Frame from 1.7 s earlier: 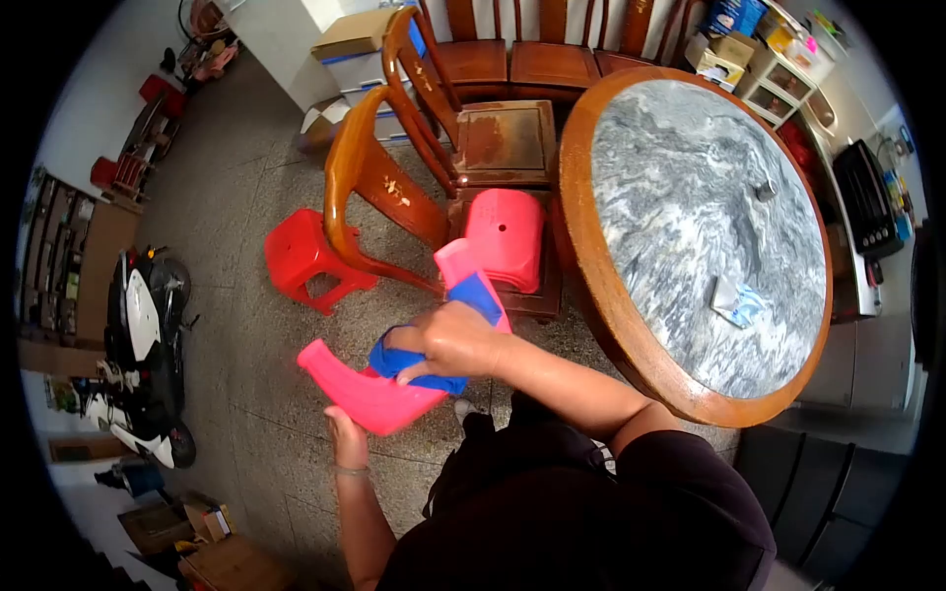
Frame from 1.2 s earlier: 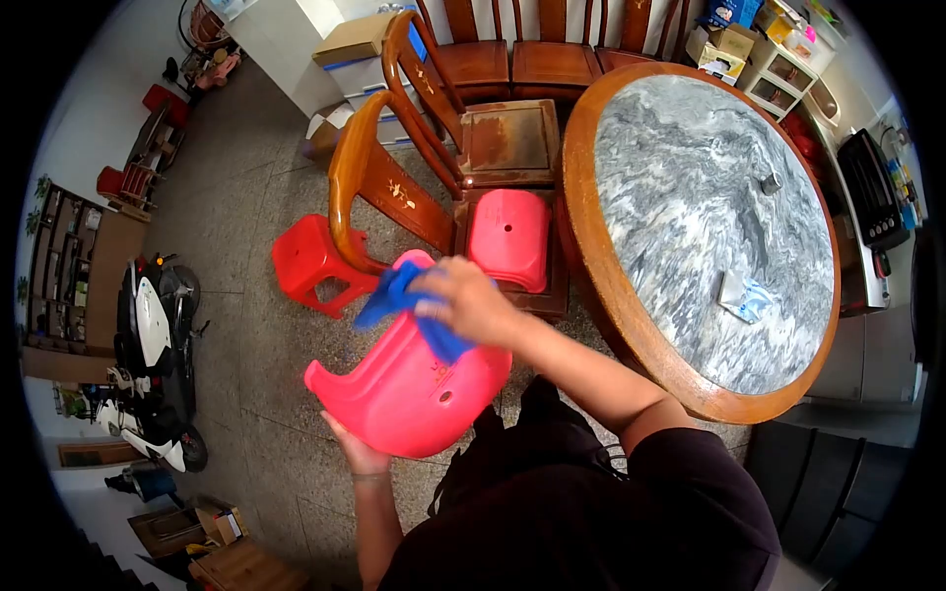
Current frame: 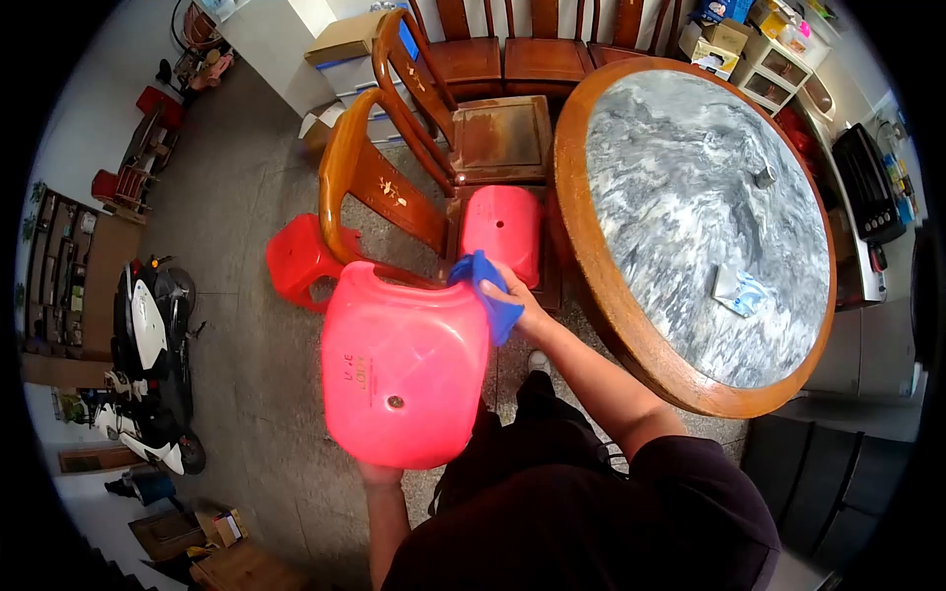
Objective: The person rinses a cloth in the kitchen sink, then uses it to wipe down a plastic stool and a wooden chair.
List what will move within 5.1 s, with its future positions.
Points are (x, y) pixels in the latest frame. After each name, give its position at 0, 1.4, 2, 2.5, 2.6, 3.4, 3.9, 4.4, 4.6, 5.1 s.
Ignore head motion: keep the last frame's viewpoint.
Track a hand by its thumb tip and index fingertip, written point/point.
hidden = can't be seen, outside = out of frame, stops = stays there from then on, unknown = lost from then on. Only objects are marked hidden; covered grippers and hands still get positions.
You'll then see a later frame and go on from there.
small pink plastic stool: (405, 366) (430, 367) (413, 409) (405, 419) (408, 417) (398, 401) stops
small pink plastic stool: (501, 232) (501, 232) (501, 232) (487, 234) (480, 237) (483, 247) (452, 345) (439, 354) (454, 354) (465, 417)
blue cloth: (489, 293) (387, 367) (530, 279) (494, 268) (495, 264) (501, 260) (469, 398) (482, 375) (438, 367) (486, 355)
left hand: (357, 426)/(374, 403) (328, 371)/(350, 353) (349, 437)/(363, 422) (386, 459)/(392, 444) (396, 454)/(400, 442) (423, 456)/(424, 457) (424, 386)/(415, 378) (408, 374)/(417, 380) (427, 393)/(429, 400) (427, 422)/(419, 437)
right hand: (478, 284)/(469, 264) (436, 406)/(419, 381) (519, 268)/(523, 252) (482, 256)/(487, 230) (482, 256)/(485, 231) (486, 252)/(489, 231) (473, 389)/(468, 369) (494, 377)/(485, 353) (448, 418)/(432, 401) (472, 369)/(477, 342)

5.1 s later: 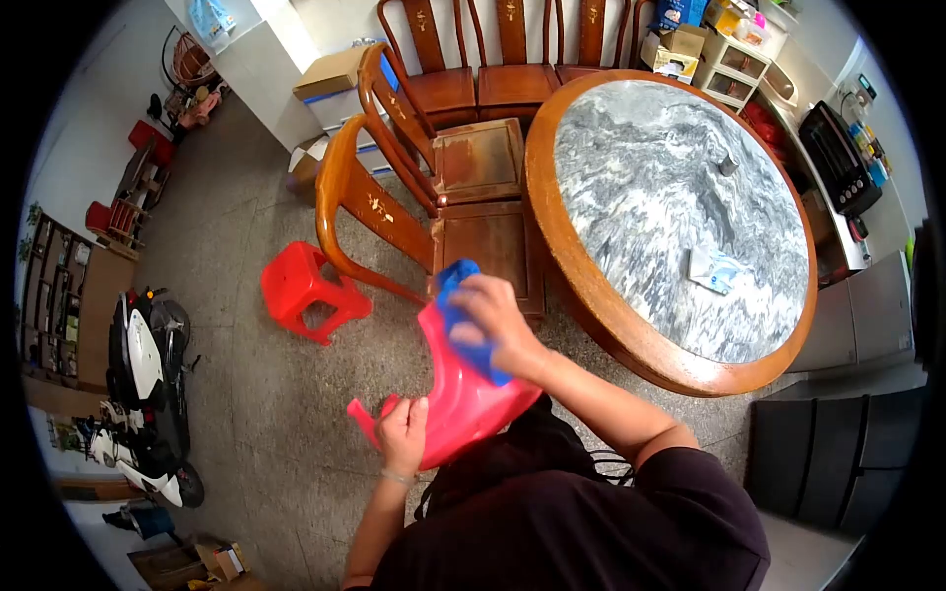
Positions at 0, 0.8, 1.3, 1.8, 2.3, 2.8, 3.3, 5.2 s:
small pink plastic stool: (455, 393) (403, 360) (407, 370) (376, 362) (420, 314) (418, 320) (403, 320) (434, 321)
blue cloth: (467, 316) (533, 263) (419, 282) (496, 367) (415, 410) (510, 269) (491, 391) (396, 360)
left hand: (418, 398)/(412, 416) (326, 410)/(344, 382) (352, 409)/(371, 390) (337, 398)/(353, 381) (361, 349)/(396, 336) (380, 353)/(403, 337) (347, 352)/(368, 330) (387, 372)/(399, 362)
right hand: (456, 330)/(459, 305) (543, 282)/(543, 261) (430, 308)/(420, 281) (497, 322)/(491, 316) (439, 420)/(416, 411) (508, 286)/(517, 266) (515, 392)/(496, 385) (399, 408)/(378, 386)

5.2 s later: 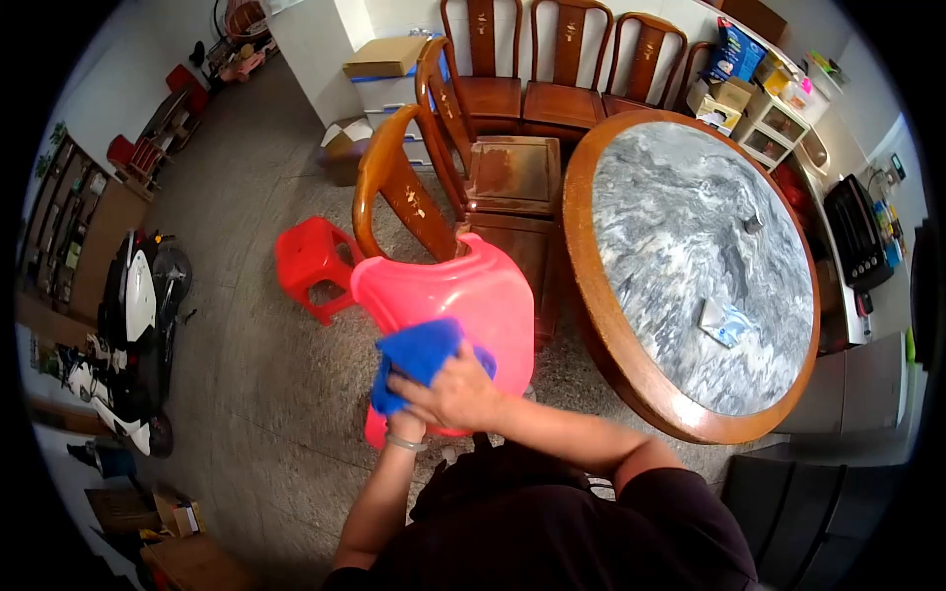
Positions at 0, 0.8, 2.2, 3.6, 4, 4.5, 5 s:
small pink plastic stool: (455, 325) (432, 363) (449, 396) (484, 401) (455, 399) (502, 407) (494, 417)
blue cloth: (423, 359) (481, 299) (536, 335) (518, 330) (557, 251) (464, 306) (426, 250)
left hand: (399, 367)/(411, 359) (362, 383)/(383, 366) (414, 387)/(428, 391) (408, 451)/(414, 451) (387, 465)/(394, 456) (440, 460)/(427, 456) (434, 477)/(425, 466)
right hand: (416, 407)/(401, 382) (487, 322)/(482, 306) (538, 313)/(528, 316) (486, 355)/(484, 353) (558, 250)/(559, 251) (439, 348)/(434, 340) (454, 276)/(439, 258)

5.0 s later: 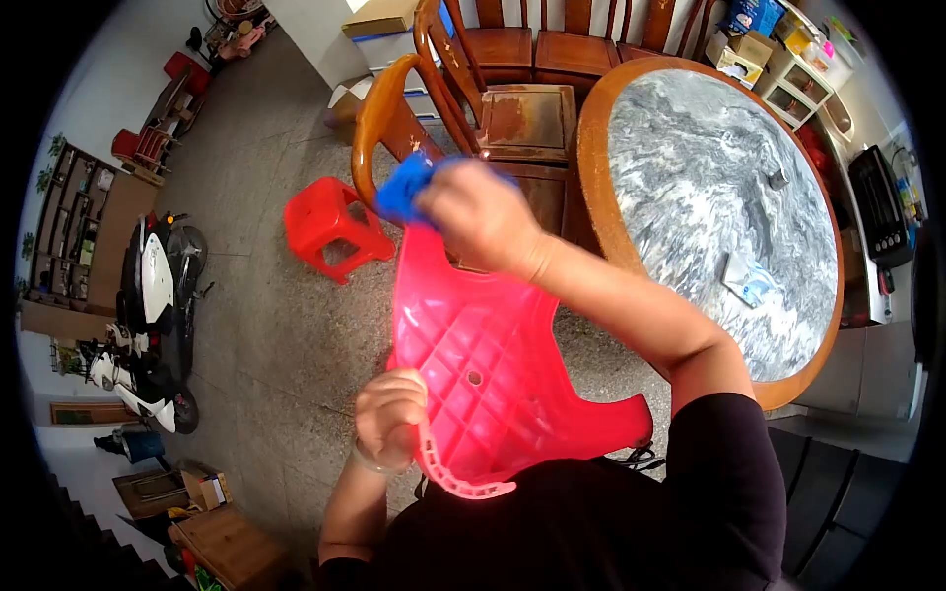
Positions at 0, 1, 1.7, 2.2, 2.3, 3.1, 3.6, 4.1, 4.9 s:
small pink plastic stool: (488, 372) (503, 371) (501, 365) (496, 361) (490, 353) (482, 345) (485, 350) (480, 348) (465, 326)
blue cloth: (414, 189) (452, 261) (473, 258) (474, 251) (486, 233) (534, 351) (533, 366) (554, 359) (529, 403)
left hand: (414, 439)/(415, 426) (457, 443)/(442, 429) (470, 440)/(443, 424) (465, 438)/(440, 424) (453, 440)/(433, 424) (445, 448)/(424, 417) (445, 480)/(422, 435) (485, 481)/(437, 444) (452, 360)/(434, 373)
right hand: (446, 216)/(427, 197) (474, 279)/(470, 275) (456, 270)/(451, 254) (465, 258)/(461, 243) (491, 230)/(488, 217) (555, 384)/(552, 380) (567, 384)/(546, 378) (534, 399)/(532, 391) (503, 384)/(485, 387)

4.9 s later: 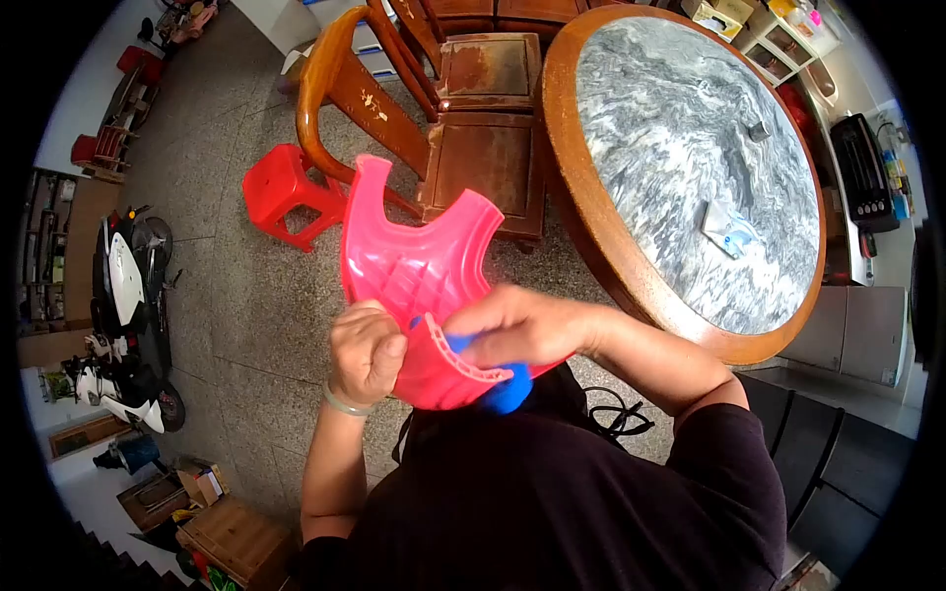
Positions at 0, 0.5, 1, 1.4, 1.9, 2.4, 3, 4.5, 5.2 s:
small pink plastic stool: (423, 290) (413, 266) (404, 315) (413, 332) (346, 391) (363, 346) (394, 334) stops
blue cloth: (498, 378) (399, 269) (563, 139) (445, 187) (513, 322) (510, 364) (507, 362) (466, 115) (486, 223)
left hand: (404, 334)/(389, 348) (370, 279)/(384, 268) (302, 314)/(331, 299) (313, 319)/(336, 302) (323, 431)/(330, 414) (356, 384)/(359, 372) (405, 371)/(414, 364) (449, 190)/(442, 173) (450, 194)/(443, 174)
right hand: (465, 358)/(446, 362) (390, 329)/(363, 308) (580, 111)/(570, 106) (470, 183)/(465, 186) (498, 307)/(505, 308) (503, 355)/(508, 350) (503, 353)/(507, 348) (446, 109)/(446, 102) (486, 222)/(490, 220)

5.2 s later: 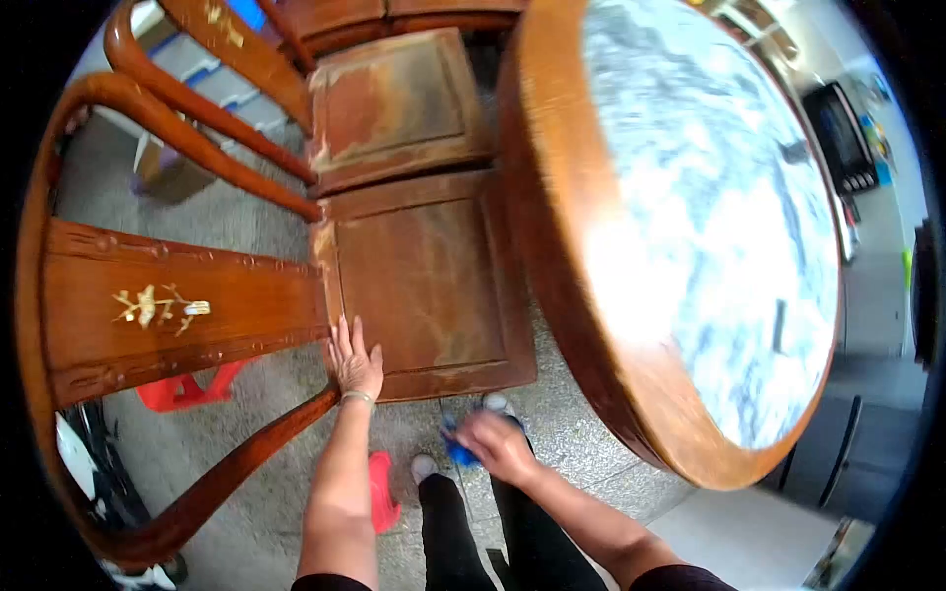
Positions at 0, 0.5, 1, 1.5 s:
blue cloth: (463, 442) outside outside outside
left hand: (376, 350)/(355, 321) (402, 577)/(393, 569) outside outside
right hand: (463, 438)/(469, 434) outside outside outside

